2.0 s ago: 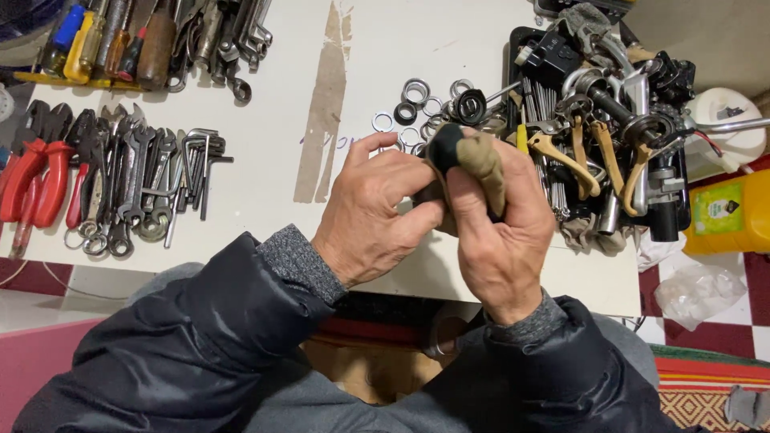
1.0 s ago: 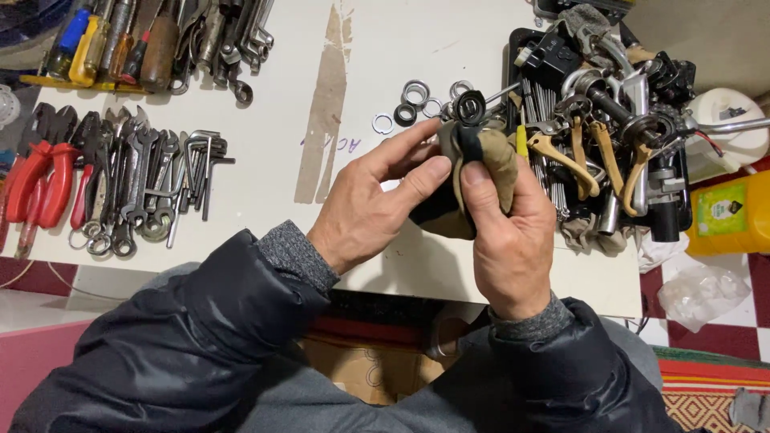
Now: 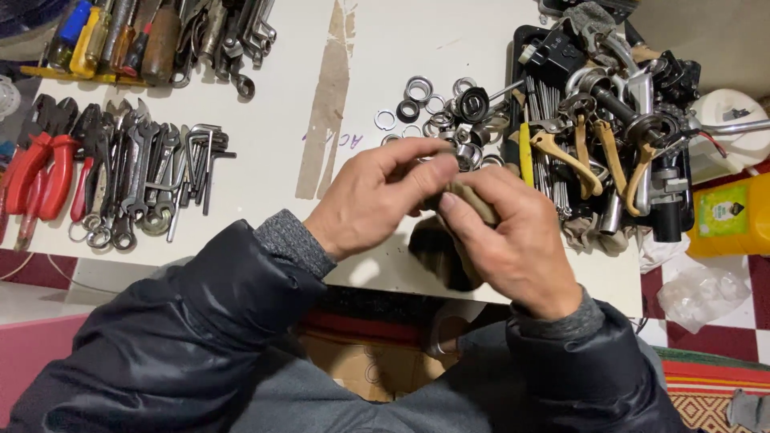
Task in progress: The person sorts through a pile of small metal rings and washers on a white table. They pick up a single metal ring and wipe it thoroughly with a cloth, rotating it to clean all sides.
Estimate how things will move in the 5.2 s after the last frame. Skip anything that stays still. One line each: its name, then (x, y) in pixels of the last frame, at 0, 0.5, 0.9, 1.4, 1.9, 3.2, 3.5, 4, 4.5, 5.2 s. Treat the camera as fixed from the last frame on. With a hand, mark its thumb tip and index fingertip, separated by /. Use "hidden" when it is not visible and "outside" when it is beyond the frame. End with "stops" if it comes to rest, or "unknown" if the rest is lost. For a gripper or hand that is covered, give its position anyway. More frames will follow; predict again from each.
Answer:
dark metal ring (bearing cup): (445, 171) (434, 196) (440, 182) (438, 198) (454, 182) (439, 209) (449, 191) (439, 204) (435, 171) (438, 192)
khaki and black cloth: (457, 229) (466, 194) (450, 245) (468, 196) (462, 224) (471, 210) (474, 215) (473, 206) (494, 194) (467, 202)
left hand: (448, 168)/(453, 143) (447, 143)/(440, 203) (445, 166)/(455, 155) (445, 147)/(456, 212) (462, 208)/(469, 150) (450, 165)/(456, 202) (466, 217)/(469, 171) (444, 155)/(464, 218) (422, 129)/(446, 163) (439, 160)/(457, 155)
right hand: (445, 201)/(441, 192) (464, 179)/(463, 168) (445, 203)/(430, 191) (466, 187)/(469, 171) (465, 189)/(467, 174) (466, 197)/(466, 189) (469, 189)/(472, 186) (467, 200)/(464, 183) (503, 165)/(509, 156) (456, 195)/(456, 184)

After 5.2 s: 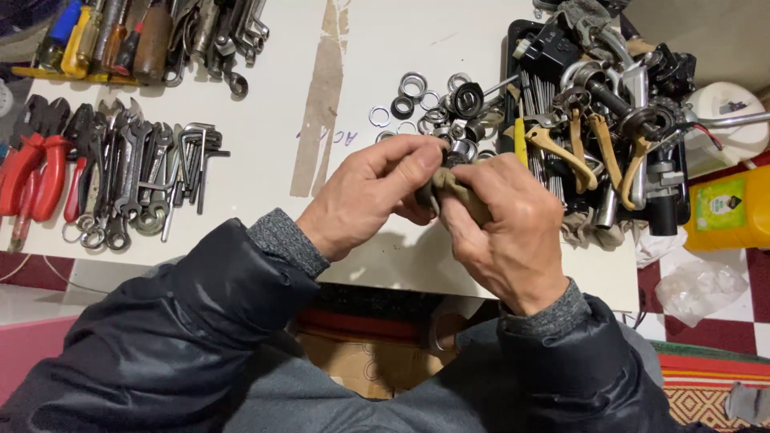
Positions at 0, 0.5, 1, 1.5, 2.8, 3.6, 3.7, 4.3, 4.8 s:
dark metal ring (bearing cup): (431, 186) (426, 200) (432, 203) (438, 190) (446, 188) (451, 183) (450, 184) (446, 191) (434, 214)
khaki and black cloth: (460, 196) (453, 189) (460, 201) (448, 229) (450, 234) (446, 236) (458, 223) (453, 238) (462, 214)
left hand: (431, 154)/(450, 150) (433, 147)/(451, 200) (440, 160)/(453, 200) (439, 171)/(456, 159) (445, 184)/(464, 161) (456, 203)/(471, 158) (455, 196)/(468, 165) (453, 223)/(467, 159) (439, 180)/(447, 229)
right hand: (449, 189)/(449, 179) (455, 174)/(451, 167) (458, 192)/(456, 180) (451, 191)/(449, 188) (459, 193)/(456, 180) (458, 188)/(466, 191) (463, 183)/(468, 180) (461, 189)/(470, 193) (458, 198)/(457, 187)

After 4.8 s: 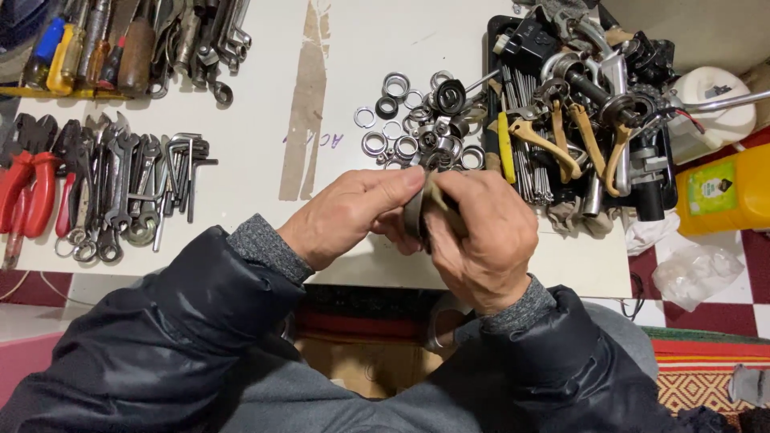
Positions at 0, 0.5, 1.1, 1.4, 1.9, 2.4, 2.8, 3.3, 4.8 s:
dark metal ring (bearing cup): (416, 208) (415, 175) (410, 193) (421, 183) (412, 186) (416, 177) (415, 161) (412, 144) (437, 123)
khaki and black cloth: (443, 207) (445, 216) (438, 215) (444, 219) (428, 228) (460, 148) (427, 227) (448, 195) (426, 237)
left hand: (419, 174)/(430, 223) (407, 148)/(432, 151) (419, 160)/(434, 165) (422, 177)/(436, 154) (417, 163)/(435, 162) (416, 140)/(448, 150) (421, 151)/(439, 122) (392, 110)/(432, 105) (434, 157)/(452, 108)
right hand: (439, 191)/(436, 181) (457, 174)/(457, 160) (421, 195)/(423, 187) (433, 192)/(439, 176) (437, 200)/(422, 194) (448, 172)/(430, 174) (429, 187)/(425, 171) (480, 151)/(478, 129) (455, 181)/(433, 160)

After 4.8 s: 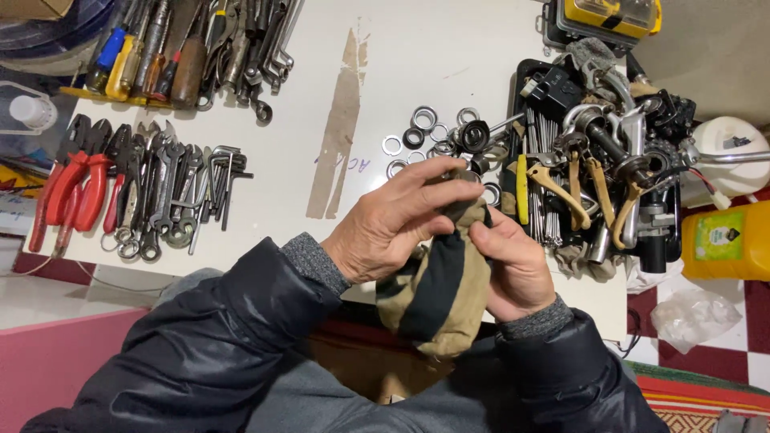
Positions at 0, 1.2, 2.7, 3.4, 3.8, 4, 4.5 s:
dark metal ring (bearing cup): (461, 183) (454, 204) (423, 208) (422, 216) (413, 190) (413, 192) (415, 196)
khaki and black cloth: (439, 277) (438, 277) (426, 274) (418, 269) (442, 246) (455, 231) (437, 228)
left hand: (457, 222)/(477, 182) (446, 208)/(469, 177) (430, 184)/(437, 171) (442, 191)/(433, 191) (412, 158)/(418, 178) (406, 157)/(414, 177) (407, 162)/(421, 191)
right hand: (471, 229)/(453, 207) (462, 230)/(439, 209) (427, 234)/(413, 220) (422, 239)/(417, 232) (474, 205)/(473, 191) (495, 190)/(493, 178) (467, 201)/(456, 191)

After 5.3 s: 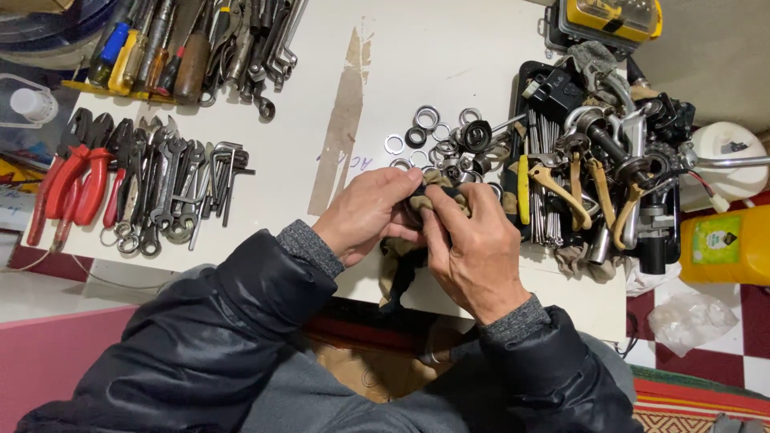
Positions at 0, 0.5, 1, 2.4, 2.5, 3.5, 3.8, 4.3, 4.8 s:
dark metal ring (bearing cup): (417, 202) (423, 205) (420, 204) (431, 207) (438, 204) (446, 189) (441, 203) (450, 204) (436, 211)
khaki and black cloth: (415, 241) (419, 243) (411, 251) (417, 257) (422, 259) (425, 263) (411, 270) (430, 273) (416, 275)
left hand: (420, 170)/(424, 192) (423, 172)/(426, 196) (418, 176)/(417, 196) (439, 183)/(440, 178) (441, 189)/(444, 170) (443, 206)/(450, 162) (445, 198)/(450, 194) (455, 219)/(453, 174) (443, 188)/(455, 189)
right hand: (427, 206)/(427, 191) (440, 208)/(443, 195) (429, 215)/(429, 209) (435, 216)/(432, 205) (438, 218)/(432, 209) (444, 210)/(441, 197) (448, 217)/(441, 209) (436, 218)/(433, 214) (447, 217)/(439, 206)

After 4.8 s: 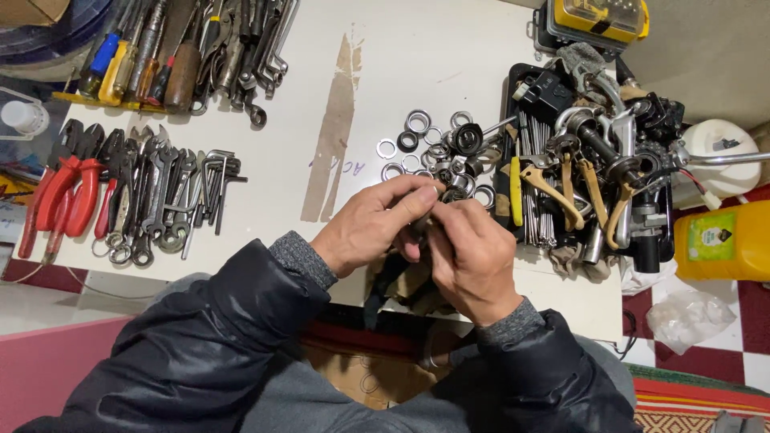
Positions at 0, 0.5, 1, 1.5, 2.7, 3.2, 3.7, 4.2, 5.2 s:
dark metal ring (bearing cup): (425, 214) (435, 198) (432, 200) (427, 217) (417, 197) (419, 215) (420, 209) (434, 204) (424, 213)
khaki and black cloth: (407, 279) (416, 274) (409, 277) (405, 280) (443, 249) (420, 263) (432, 253) (417, 269) (410, 277)
left hand: (431, 191)/(443, 191) (437, 225)/(439, 173) (440, 201)/(441, 185) (435, 194)/(439, 193) (409, 156)/(427, 203) (428, 172)/(432, 211) (424, 172)/(439, 195) (442, 211)/(440, 189) (445, 207)/(444, 206)
right hand: (436, 219)/(428, 209) (436, 223)/(430, 208) (439, 215)/(431, 203) (433, 220)/(428, 213) (473, 196)/(472, 183) (430, 212)/(428, 199) (450, 215)/(448, 198) (438, 227)/(425, 223) (439, 230)/(426, 235)

